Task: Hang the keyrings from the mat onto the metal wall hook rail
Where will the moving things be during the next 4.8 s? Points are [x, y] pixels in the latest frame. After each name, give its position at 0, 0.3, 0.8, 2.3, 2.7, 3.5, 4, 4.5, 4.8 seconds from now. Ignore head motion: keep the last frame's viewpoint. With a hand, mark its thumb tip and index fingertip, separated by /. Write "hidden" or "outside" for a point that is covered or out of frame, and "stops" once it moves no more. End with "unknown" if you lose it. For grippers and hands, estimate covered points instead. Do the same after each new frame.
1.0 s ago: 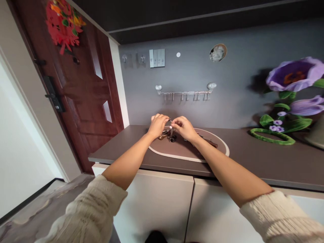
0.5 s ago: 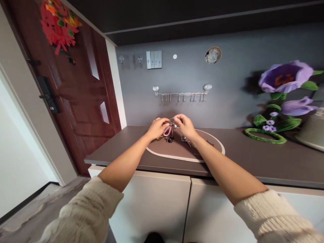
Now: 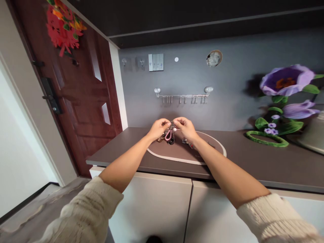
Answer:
keyring with pink loop strap: [170, 132] [170, 132] [166, 122] [162, 112] stops
keyring with long brown fob: [160, 140] [160, 140] [160, 140] [160, 140] [160, 140] [160, 140] [166, 137] [164, 131] [166, 127]
left hand: [171, 123]/[171, 125] [170, 122]/[169, 123] [162, 116]/[164, 116] [151, 115]/[155, 115] [156, 117]/[158, 118] [169, 135]/[166, 137] [165, 135]/[163, 140] [163, 124]/[165, 127] [164, 120]/[166, 122]
right hand: [174, 121]/[174, 122] [173, 123]/[173, 124] [168, 114]/[169, 116] [165, 105]/[164, 107] [166, 109]/[165, 109] [176, 125]/[175, 124] [176, 127]/[175, 127] [175, 127]/[173, 127] [169, 127]/[170, 127]

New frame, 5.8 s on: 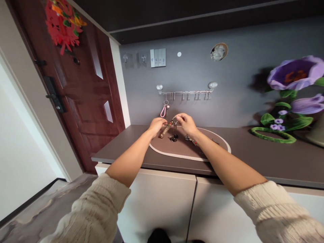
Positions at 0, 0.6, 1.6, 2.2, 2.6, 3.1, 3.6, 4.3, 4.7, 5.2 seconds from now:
keyring with long brown fob: [168, 128] [167, 128] [167, 108] stops
keyring with black-headed keys: [175, 137] [175, 137] [175, 137] [175, 137] [175, 137] [175, 137] [175, 137] [173, 136] [171, 132] [174, 129]
left hand: [166, 121]/[168, 122] [172, 119]/[172, 120] [158, 113]/[159, 114] [158, 114]/[160, 114] [158, 114]/[160, 114] [168, 119]/[168, 119] [173, 132]/[175, 131] [173, 133]/[175, 135] [172, 128]/[174, 130] [172, 124]/[173, 125]
right hand: [177, 117]/[175, 118] [175, 117]/[175, 118] [173, 104]/[173, 103] [172, 103]/[171, 101] [173, 105]/[172, 104] [176, 104]/[175, 104] [181, 125]/[180, 125] [179, 132]/[178, 133] [178, 131]/[176, 131] [176, 127]/[175, 127]

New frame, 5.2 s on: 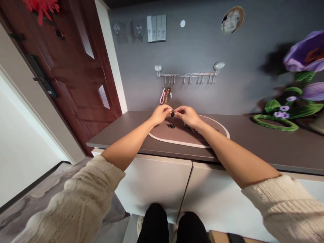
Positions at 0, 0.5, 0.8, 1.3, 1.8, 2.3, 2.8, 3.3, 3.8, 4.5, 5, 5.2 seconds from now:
keyring with black-headed keys: [173, 115] [174, 114] [176, 113] [180, 99] [173, 87] [172, 89] stops
left hand: [171, 110]/[173, 111] [173, 109]/[174, 111] [172, 109]/[174, 110] [171, 109]/[172, 112] [169, 108]/[171, 111] [168, 108]/[170, 111] [167, 107]/[168, 110] [168, 109]/[169, 110] [172, 121]/[173, 118] [172, 127]/[174, 125] [171, 123]/[171, 122] [173, 120]/[171, 119]
right hand: [175, 113]/[174, 113] [175, 110]/[176, 112] [178, 110]/[179, 111] [181, 97]/[182, 99] [177, 84]/[175, 83] [175, 83]/[174, 83] [174, 86]/[174, 86] [177, 88]/[177, 88] [179, 109]/[178, 110] [179, 116]/[178, 116] stops

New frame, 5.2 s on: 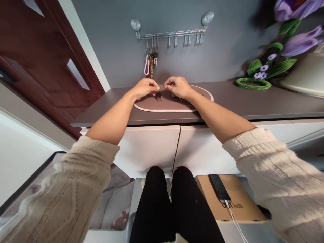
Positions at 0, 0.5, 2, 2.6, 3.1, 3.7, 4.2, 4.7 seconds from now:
keyring with small black keys: [158, 95] [160, 90] [164, 53] [161, 51] [161, 52] stops
left hand: [160, 90]/[159, 90] [162, 84]/[160, 85] [159, 80]/[160, 86] [159, 80]/[160, 86] [158, 80]/[159, 86] [157, 79]/[158, 84] [171, 78]/[172, 78] [176, 91]/[173, 95]
right hand: [165, 87]/[164, 86] [162, 86]/[162, 85] [166, 47]/[167, 50] [164, 44]/[162, 47] unknown

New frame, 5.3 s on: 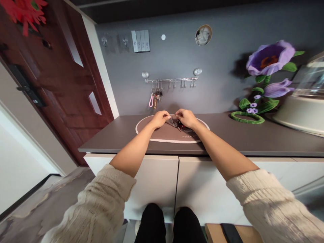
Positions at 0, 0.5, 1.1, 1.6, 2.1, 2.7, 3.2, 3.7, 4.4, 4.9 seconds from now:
keyring with grey metal keys: [171, 122] [170, 116] [170, 115] [172, 111] [172, 91] [171, 92] stops
left hand: [170, 117]/[170, 119] [169, 111]/[168, 113] [172, 110]/[170, 112] [170, 108]/[171, 109] [166, 109]/[168, 111] [167, 108]/[169, 111] [166, 109]/[168, 111] [166, 110]/[167, 112] [173, 123]/[174, 120] [173, 124]/[175, 125]
right hand: [177, 116]/[175, 116] [174, 115]/[173, 114] [173, 112]/[172, 113] [174, 107]/[175, 109] [174, 90]/[173, 90] [173, 89]/[172, 88] [172, 91]/[172, 91] [177, 90]/[175, 90] [179, 115]/[178, 114] [179, 117]/[177, 116]

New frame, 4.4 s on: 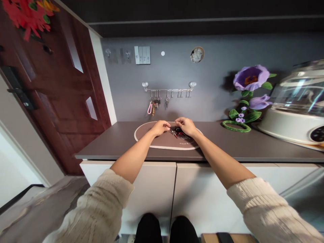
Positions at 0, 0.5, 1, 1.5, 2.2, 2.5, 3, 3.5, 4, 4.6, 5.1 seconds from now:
keyring with silver keys: [174, 132] [174, 133] [170, 130] [169, 127] [169, 125] [170, 125] [172, 123] [175, 114] [173, 101] stops
left hand: [170, 130]/[172, 127] [170, 131]/[172, 132] [169, 127]/[170, 126] [170, 122]/[169, 122] [170, 119]/[169, 119] [170, 119]/[169, 119] [172, 119]/[171, 118] [169, 121]/[170, 123] stops
right hand: [176, 122]/[175, 122] [176, 124]/[174, 124] [176, 125]/[173, 124] [175, 125]/[173, 123] [171, 122]/[171, 121] [172, 121]/[171, 121] [174, 119]/[174, 120] [176, 110]/[177, 112] [175, 100]/[175, 98] stops

